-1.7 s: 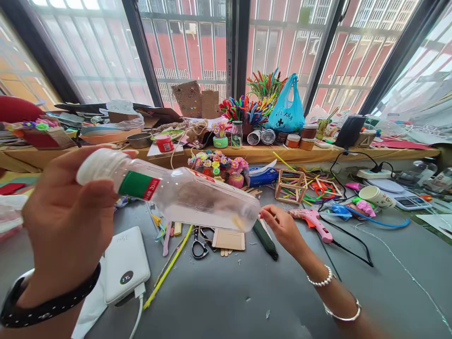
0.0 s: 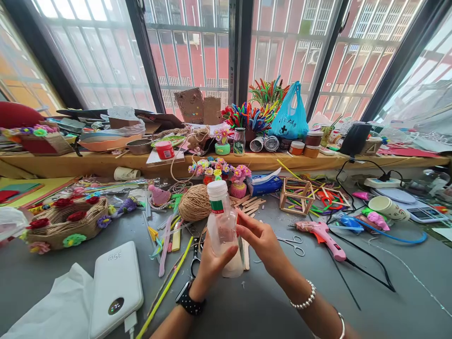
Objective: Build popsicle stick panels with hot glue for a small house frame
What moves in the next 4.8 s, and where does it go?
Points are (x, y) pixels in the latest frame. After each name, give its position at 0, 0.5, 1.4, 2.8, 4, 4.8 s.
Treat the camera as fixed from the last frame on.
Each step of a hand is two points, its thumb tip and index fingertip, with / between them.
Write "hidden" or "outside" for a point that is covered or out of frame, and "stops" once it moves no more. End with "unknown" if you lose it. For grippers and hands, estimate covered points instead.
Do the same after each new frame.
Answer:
clear plastic bottle with white cap: (224, 231) (227, 232) (228, 233) (235, 233) (232, 233) (231, 233)
left hand: (236, 244)/(224, 215) (240, 245)/(226, 220) (241, 246)/(225, 219) (236, 245)/(218, 221) (243, 249)/(228, 222) (244, 250)/(229, 224)
right hand: (238, 227)/(234, 208) (239, 229)/(234, 211) (241, 231)/(234, 214) (255, 241)/(250, 249) (251, 230)/(248, 240) (248, 229)/(247, 242)

